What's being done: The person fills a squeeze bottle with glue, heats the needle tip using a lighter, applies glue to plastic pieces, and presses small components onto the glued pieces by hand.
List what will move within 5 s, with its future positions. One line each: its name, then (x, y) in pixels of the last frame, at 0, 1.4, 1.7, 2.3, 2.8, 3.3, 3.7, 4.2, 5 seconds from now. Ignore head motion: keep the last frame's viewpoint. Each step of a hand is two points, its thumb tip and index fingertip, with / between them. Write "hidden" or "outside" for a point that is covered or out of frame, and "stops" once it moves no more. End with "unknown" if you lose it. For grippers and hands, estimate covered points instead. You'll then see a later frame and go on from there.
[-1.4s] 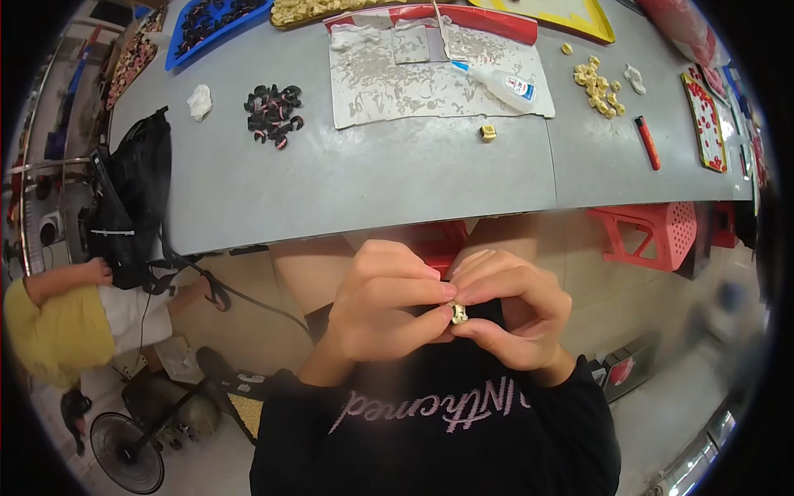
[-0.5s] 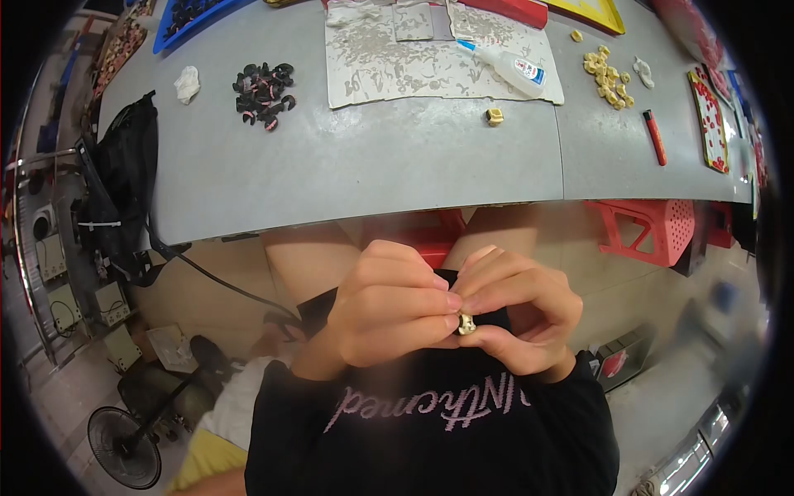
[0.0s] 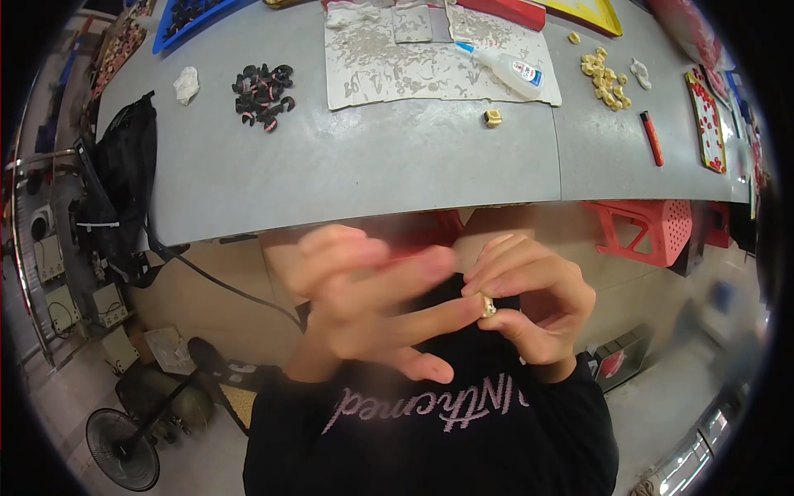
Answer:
cream toy head with black hair: (488, 306) (511, 131) stops
left hand: (460, 354)/(453, 274) (273, 159)/(268, 152) outside outside (282, 61)/(258, 32) (251, 124)/(228, 103) (248, 141)/(237, 126) (251, 148)/(243, 139) (250, 134)/(247, 125)
right hand: (472, 323)/(492, 290) (520, 81)/(534, 50) (309, 232)/(295, 197) (312, 247)/(310, 229) (410, 368)/(403, 355) (522, 319)/(522, 301) (501, 313)/(496, 298) (553, 244)/(541, 234) (615, 107)/(609, 105)

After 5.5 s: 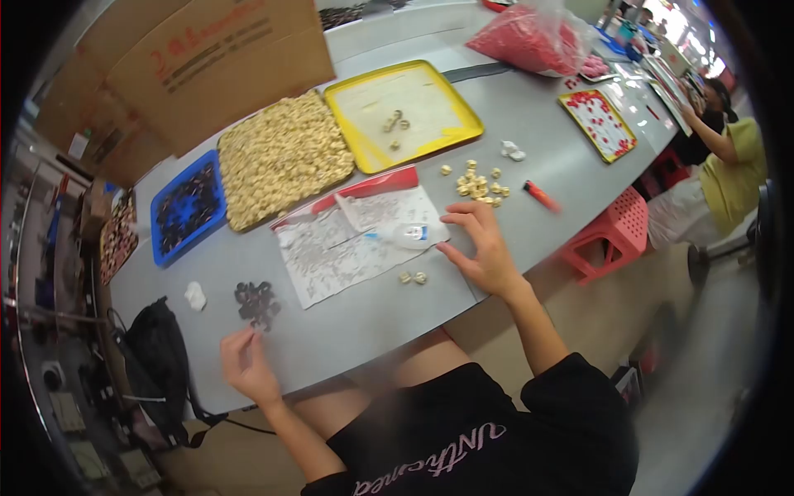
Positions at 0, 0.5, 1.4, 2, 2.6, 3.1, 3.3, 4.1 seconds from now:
glue squeeze bottle with blue needle tip: (409, 234) (412, 234) (377, 150) (366, 183) (359, 198) (355, 203) stops
left hand: (256, 336)/(251, 332) (310, 325)/(306, 311) (344, 263)/(342, 251) (347, 273)/(325, 249) (347, 277)/(318, 257) (350, 280)/(311, 261) (349, 280)/(310, 261) unknown
right hand: (446, 246)/(451, 222) (416, 252)/(411, 224) (382, 136)/(362, 145) (374, 153)/(354, 178) (366, 172)/(343, 188) (362, 177)/(342, 195) stops

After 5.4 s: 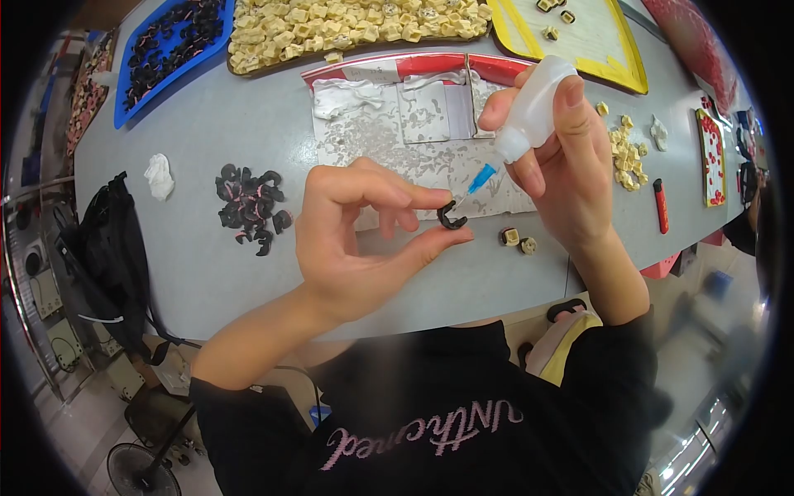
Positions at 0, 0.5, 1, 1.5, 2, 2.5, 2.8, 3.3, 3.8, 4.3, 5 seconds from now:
glue squeeze bottle with blue needle tip: (535, 109) (532, 110) (536, 109) (553, 95) (601, 193) (534, 209) stops
black C-shaped plastic hair piece: (449, 216) (450, 216) (450, 217) (446, 212) (419, 210) (448, 223) (443, 223) (460, 288) (475, 322) (477, 327) (483, 341)
cream plastic toy head piece: (603, 109) (603, 109) (603, 109) (603, 109) (603, 109) (603, 109) (637, 130) (575, 323) (498, 374) (478, 383) (478, 387)
right hand: (582, 75)/(504, 82) (579, 76)/(503, 84) (583, 74)/(508, 81) (608, 72)/(530, 73) (581, 196)/(621, 181) (627, 138)/(639, 121) (610, 124)/(612, 109) (546, 247)/(567, 218) (506, 316)/(523, 256) (492, 327)/(472, 297) (491, 343)/(470, 323)

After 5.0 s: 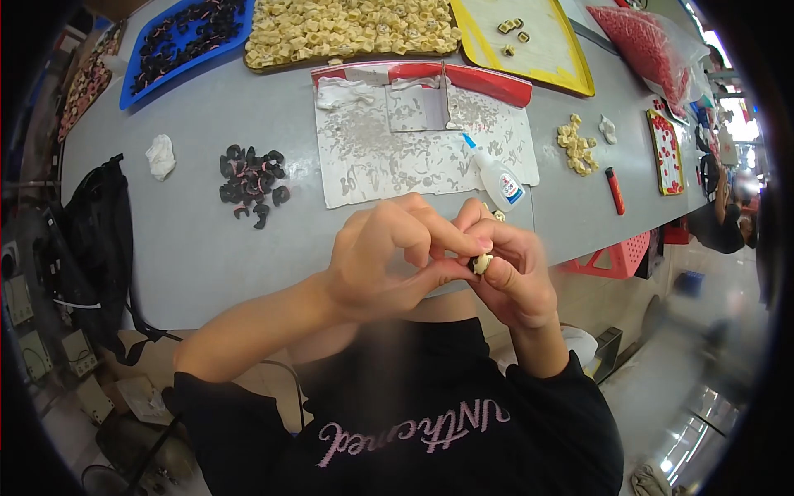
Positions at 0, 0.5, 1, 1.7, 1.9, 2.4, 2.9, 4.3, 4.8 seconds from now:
black C-shaped plastic hair piece: (474, 265) (494, 302) (491, 285) (486, 260) (471, 253) (452, 251) (448, 248) (519, 225) (502, 229)
cream plastic toy head piece: (484, 263) (487, 315) (489, 324) (493, 265) (477, 255) (458, 249) (458, 246) (519, 227) (497, 229)
left hand: (468, 269)/(421, 254) (475, 317)/(484, 300) (465, 325)/(505, 291) (475, 289)/(463, 207) (455, 278)/(445, 207) (450, 277)/(440, 205) (450, 277)/(435, 200) (470, 245)/(466, 182) (431, 169)/(434, 157)
right hand: (481, 268)/(459, 256) (487, 327)/(472, 305) (492, 336)/(473, 313) (513, 260)/(472, 270) (500, 250)/(454, 254) (481, 248)/(434, 254) (480, 270)/(455, 254) (505, 231)/(524, 207) (503, 240)/(516, 221)

